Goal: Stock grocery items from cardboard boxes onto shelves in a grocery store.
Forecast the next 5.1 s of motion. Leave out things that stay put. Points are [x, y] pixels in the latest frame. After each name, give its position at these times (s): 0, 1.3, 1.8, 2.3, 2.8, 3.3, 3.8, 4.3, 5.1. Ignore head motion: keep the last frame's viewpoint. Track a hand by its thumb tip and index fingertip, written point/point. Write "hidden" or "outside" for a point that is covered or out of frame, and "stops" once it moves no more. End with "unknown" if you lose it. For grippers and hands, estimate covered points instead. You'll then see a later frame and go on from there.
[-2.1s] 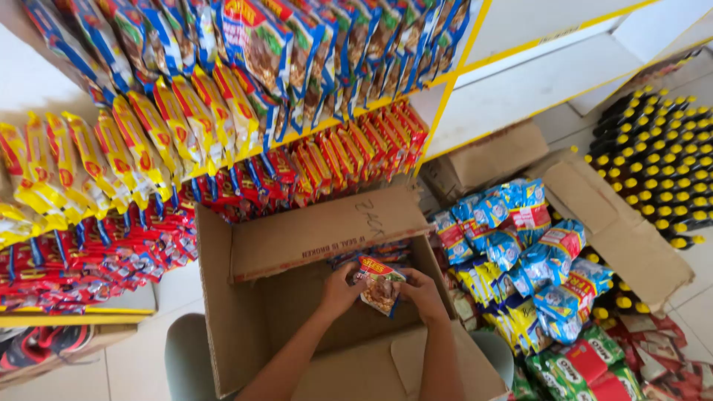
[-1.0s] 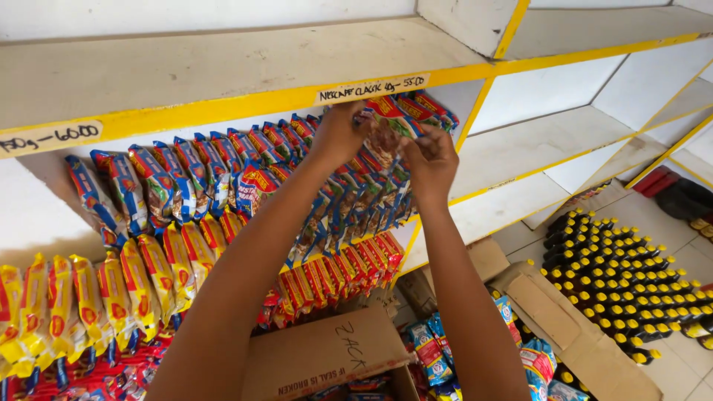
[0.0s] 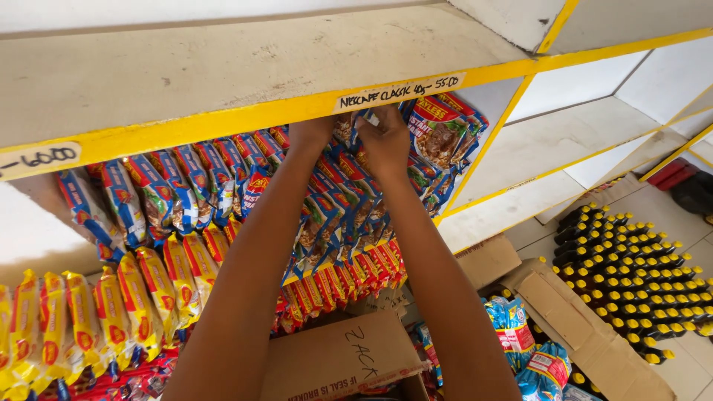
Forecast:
blue instant noodle packets: [354, 125] hidden hidden hidden hidden hidden [330, 113] stops
blue instant noodle packets: hidden outside outside outside outside [371, 398] [435, 240] [432, 109] [430, 117]
left hand: [332, 105]/[328, 90] outside outside outside outside outside [395, 249]/[385, 217] [403, 115]/[389, 83] [396, 124]/[383, 106]
right hand: [359, 122]/[370, 100] outside outside outside outside outside [439, 292]/[462, 274] [421, 190]/[429, 153] [419, 188]/[425, 152]

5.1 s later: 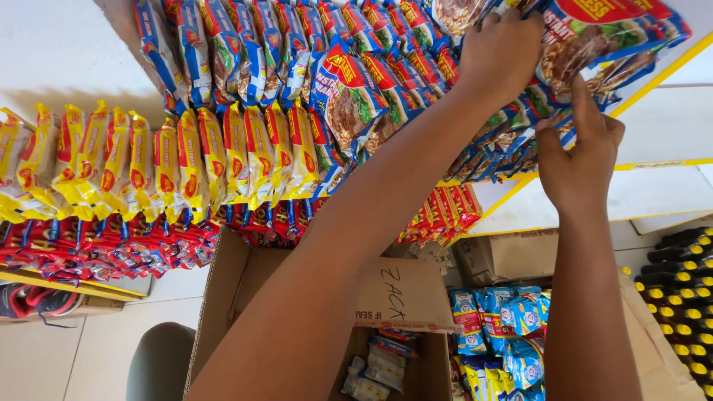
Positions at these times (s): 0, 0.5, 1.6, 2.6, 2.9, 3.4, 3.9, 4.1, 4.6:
blue instant noodle packets: [596, 42] [580, 62] stops
blue instant noodle packets: hidden hidden [376, 387] [363, 361] [358, 357] [386, 288] [489, 160] [527, 112] [550, 75]
left hand: [542, 47]/[535, 18] [493, 256]/[500, 233] [357, 384]/[356, 358] [354, 355]/[347, 337] [343, 354]/[336, 332] [365, 291]/[352, 262] [467, 157]/[461, 114] [502, 110]/[499, 64] [526, 79]/[521, 38]
right hand: [543, 130]/[575, 84] [530, 265]/[521, 261] [406, 385]/[413, 382] [386, 361]/[383, 362] [370, 365]/[377, 363] [403, 307]/[409, 284] [497, 206]/[509, 197] [527, 164]/[545, 146] [518, 138]/[572, 101]

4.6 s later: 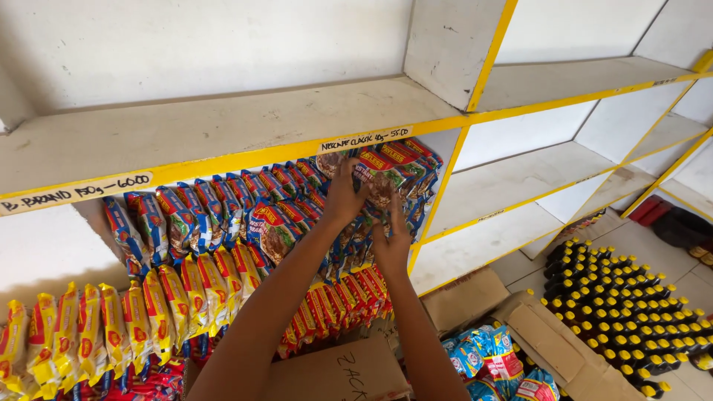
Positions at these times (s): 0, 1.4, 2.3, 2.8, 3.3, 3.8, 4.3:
blue instant noodle packets: [381, 178] hidden hidden hidden hidden hidden [361, 194]
blue instant noodle packets: hidden hidden outside outside outside outside [331, 367]
left hand: [372, 182]/[359, 160] outside/[362, 397] outside outside outside outside [295, 380]/[292, 360]
right hand: [378, 220]/[395, 192] [416, 394]/[418, 390] outside outside outside outside [344, 370]/[343, 364]

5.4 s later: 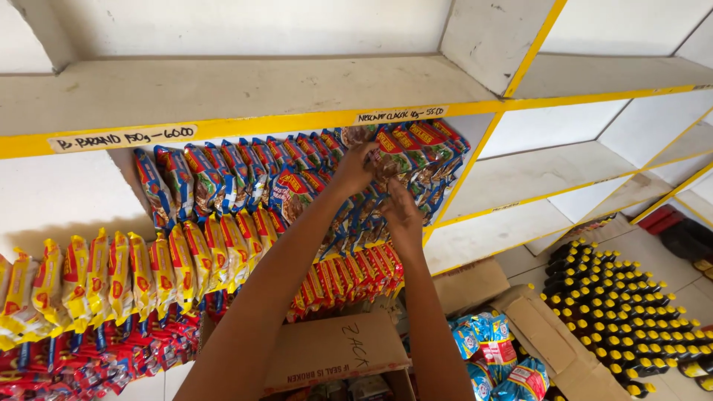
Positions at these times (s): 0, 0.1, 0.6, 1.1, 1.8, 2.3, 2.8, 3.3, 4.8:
blue instant noodle packets: outside outside outside outside outside outside outside outside [313, 143]
left hand: [372, 164]/[377, 143] [371, 165]/[377, 145] [382, 263]/[381, 242] outside outside outside outside outside [312, 114]/[312, 100]
right hand: [386, 207]/[393, 180] [388, 208]/[395, 182] [438, 315]/[442, 310] [412, 395]/[414, 392] outside outside outside outside [326, 157]/[339, 129]

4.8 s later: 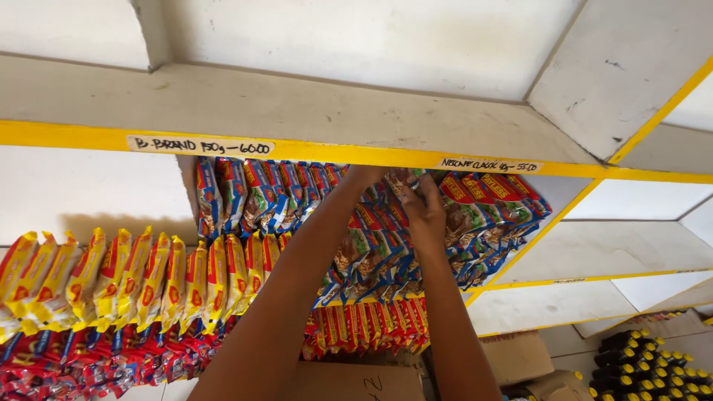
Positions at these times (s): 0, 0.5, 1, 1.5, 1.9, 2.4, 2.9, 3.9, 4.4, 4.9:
blue instant noodle packets: [399, 184] [405, 184] [413, 184] stops
left hand: [396, 151]/[398, 137] [399, 154]/[396, 140] [406, 310]/[406, 286] outside outside outside outside outside outside outside
right hand: [408, 200]/[427, 173] [411, 201]/[421, 177] [419, 360]/[419, 351] outside outside outside outside outside outside outside

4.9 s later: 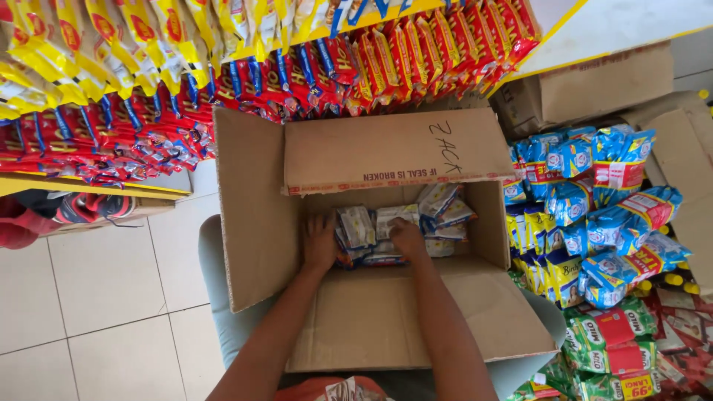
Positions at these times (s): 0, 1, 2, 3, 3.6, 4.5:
blue instant noodle packets: [356, 228] [373, 236] [390, 154] outside outside hidden
left hand: [330, 241]/[327, 209] [355, 225]/[353, 210] [352, 130]/[350, 116] outside outside [358, 217]/[359, 210]
right hand: [391, 227]/[390, 221] [389, 233]/[388, 231] [434, 186]/[448, 148] outside outside [406, 229]/[403, 229]

